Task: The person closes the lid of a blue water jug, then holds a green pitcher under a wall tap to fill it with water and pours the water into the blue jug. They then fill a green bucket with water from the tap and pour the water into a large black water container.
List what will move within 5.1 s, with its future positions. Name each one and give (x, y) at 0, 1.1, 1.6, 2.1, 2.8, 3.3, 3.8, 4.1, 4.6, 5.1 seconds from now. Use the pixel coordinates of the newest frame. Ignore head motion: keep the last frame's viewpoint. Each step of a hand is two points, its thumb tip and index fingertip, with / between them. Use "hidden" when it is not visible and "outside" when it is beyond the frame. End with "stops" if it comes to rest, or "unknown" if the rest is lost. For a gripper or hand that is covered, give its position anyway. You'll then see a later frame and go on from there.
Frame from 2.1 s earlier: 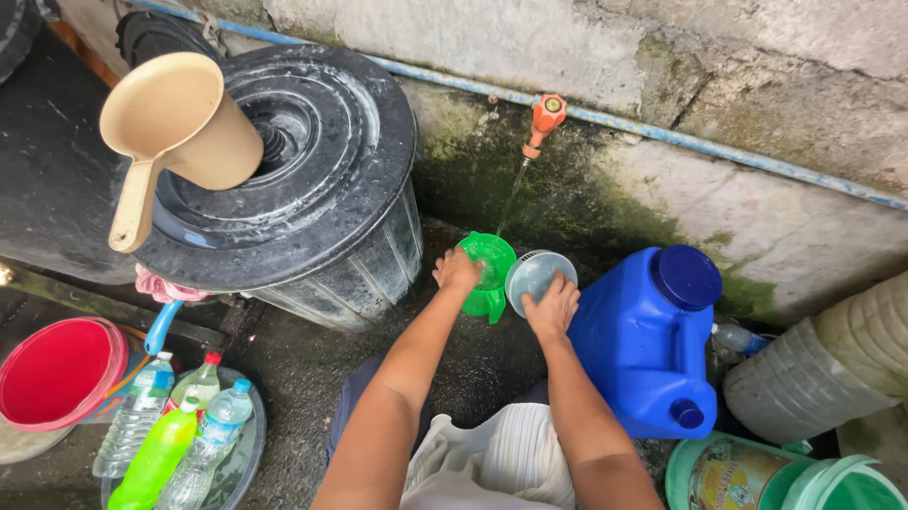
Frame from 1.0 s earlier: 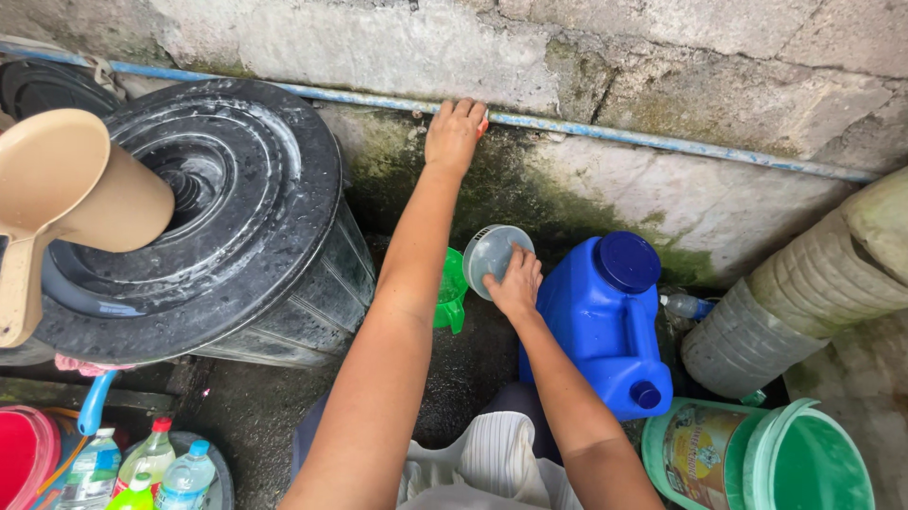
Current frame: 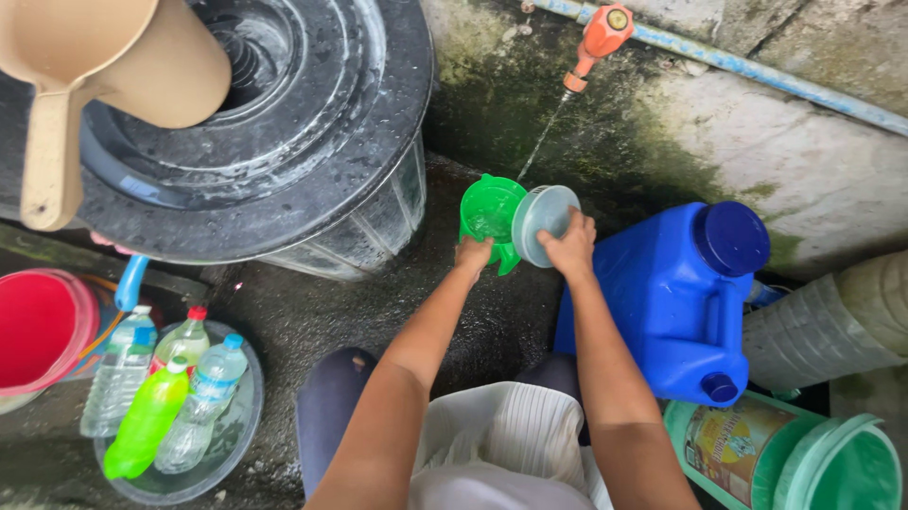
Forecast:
green plastic pitcher: (491, 221) (499, 255) (493, 263) (491, 270) (491, 270) (491, 270) (491, 270) (491, 270) (491, 270) (506, 274)
round translucent pitcher lid: (546, 225) (538, 240) (507, 246) (490, 241) (496, 240) (488, 253) (494, 258) (491, 264) (491, 250) (511, 244)
left hand: (494, 229)/(473, 222) (507, 275)/(477, 261) (483, 266)/(458, 244) (466, 254)/(448, 231) (474, 256)/(460, 230) (461, 254)/(442, 229) (457, 263)/(442, 233) (447, 261)/(435, 235) (449, 258)/(441, 237) (493, 243)/(471, 226)
right hand: (533, 226)/(573, 193) (527, 254)/(552, 211) (495, 257)/(523, 211) (477, 244)/(513, 205) (476, 245)/(514, 206) (454, 246)/(498, 200) (456, 243)/(502, 201) (442, 235)/(475, 191) (485, 232)/(516, 197) (525, 217)/(556, 221)

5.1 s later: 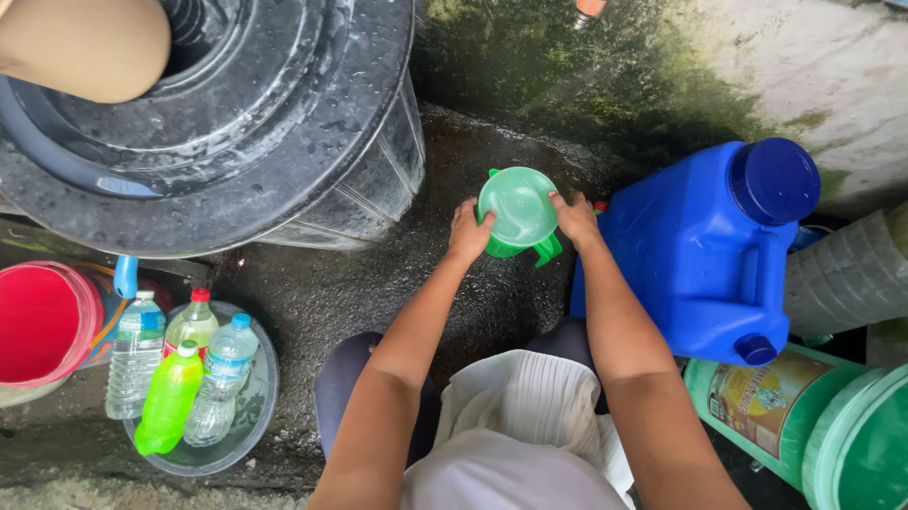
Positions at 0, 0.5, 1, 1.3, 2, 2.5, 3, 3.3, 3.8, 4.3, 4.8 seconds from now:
green plastic pitcher: (516, 234) (517, 229) (510, 237) (523, 224) outside outside outside outside outside stops
round translucent pitcher lid: (519, 205) (523, 203) (515, 216) (528, 199) outside outside outside outside outside stops
left hand: (500, 203)/(476, 185) (523, 185)/(495, 168) (513, 195)/(482, 182) (519, 183)/(490, 163) outside outside outside outside outside outside outside
right hand: (534, 173)/(570, 174) (525, 178)/(544, 193) (496, 206)/(517, 223) (522, 185)/(537, 213) outside outside outside outside outside outside outside

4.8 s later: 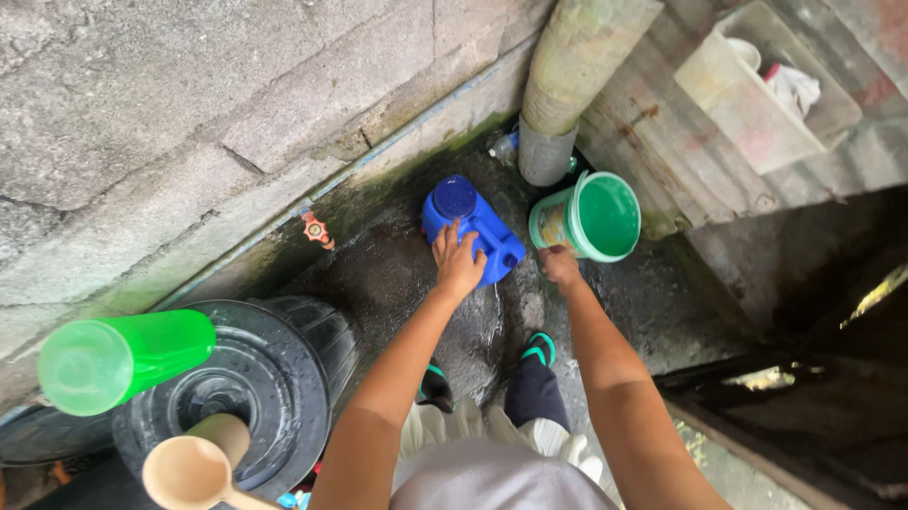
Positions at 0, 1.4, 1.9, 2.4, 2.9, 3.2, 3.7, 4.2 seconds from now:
green bucket with label: (587, 218) (596, 215) (579, 204) (481, 243) (411, 296) (385, 289) (378, 273) (380, 276)
left hand: (483, 250)/(476, 230) (534, 226)/(529, 209) (505, 252)/(495, 234) (377, 297)/(364, 279) (319, 295)/(303, 276) (318, 252)/(304, 225) (330, 216)/(296, 212) (326, 249)/(319, 243)
right hand: (534, 241)/(538, 246) (607, 225)/(603, 227) (634, 248)/(640, 247) (540, 297)/(542, 286) (436, 320)/(438, 308) (394, 300)/(399, 292) (376, 275)/(385, 267) (382, 268)/(397, 252)

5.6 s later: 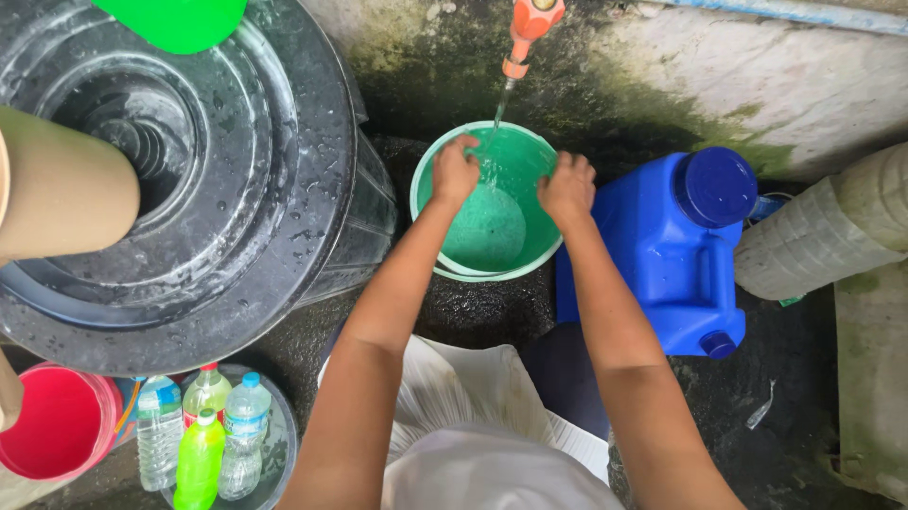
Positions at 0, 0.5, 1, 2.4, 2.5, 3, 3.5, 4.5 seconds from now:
green bucket with label: (491, 201) (502, 210) (498, 205) (524, 177) (526, 176) (512, 176) (483, 205) (481, 201)
left hand: (476, 148)/(481, 126) (425, 193)/(414, 174) (420, 195)/(413, 167) (467, 231)/(461, 229) (471, 227)/(465, 224) (442, 240)/(419, 206) (429, 221)/(397, 179) (433, 226)/(403, 184)
right hand: (527, 160)/(551, 125) (573, 196)/(583, 165) (568, 188)/(576, 161) (486, 278)/(474, 251) (488, 277)/(475, 252) (489, 257)/(485, 225) (549, 182)/(559, 159) (546, 170)/(554, 152)

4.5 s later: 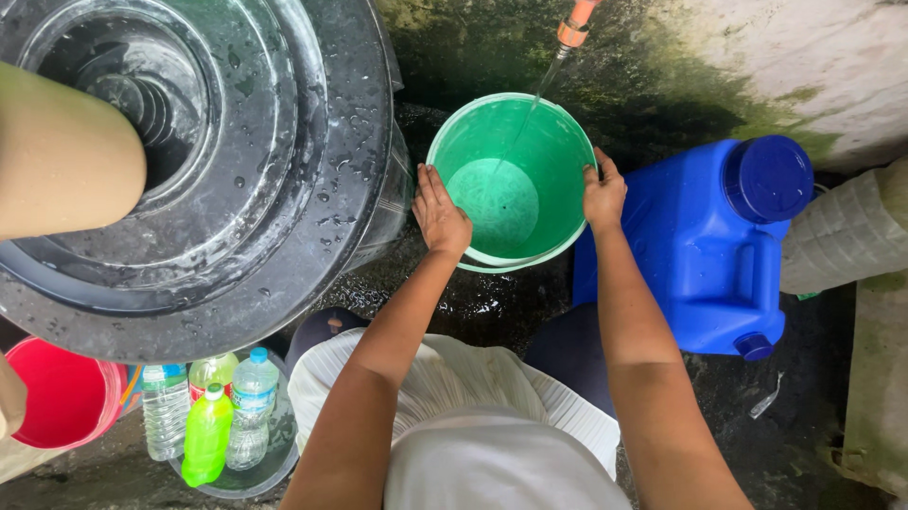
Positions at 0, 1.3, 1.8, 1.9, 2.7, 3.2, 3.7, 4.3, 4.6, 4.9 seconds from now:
left hand: (455, 205)/(426, 159) (469, 207)/(418, 154) (492, 236)/(460, 214) (481, 240)/(449, 217) (578, 292)/(525, 258) (584, 400)/(547, 334) (336, 472)/(292, 419) (315, 392)/(288, 353) (446, 210)/(406, 146) (572, 97)/(551, 37)
right hand: (585, 152)/(595, 131) (572, 142)/(581, 106) (553, 181)/(603, 138) (550, 189)/(590, 142) (691, 210)/(690, 63) unknown

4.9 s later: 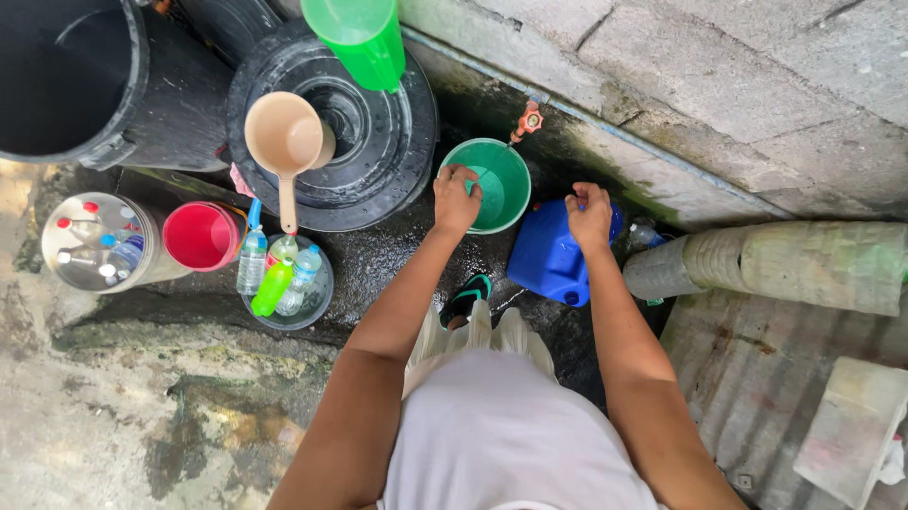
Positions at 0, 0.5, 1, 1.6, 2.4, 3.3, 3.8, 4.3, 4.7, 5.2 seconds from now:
green plastic pitcher: (363, 40) (363, 40) (363, 40) (369, 33) (400, 103) (404, 102) (394, 103) stops
round translucent pitcher lid: (348, 10) (348, 10) (348, 10) outside (385, 82) stops
left hand: (477, 185)/(475, 172) (462, 160)/(460, 147) (401, 84)/(396, 70) (377, 70)/(349, 17) (424, 125)/(374, 51) (420, 141)/(376, 53) stops
right hand: (563, 182)/(571, 171) (542, 150)/(547, 135) (435, 88)/(443, 66) (338, 45)/(357, 36) (396, 138)/(403, 111) (399, 136)/(403, 123) (398, 134)/(407, 115) stops

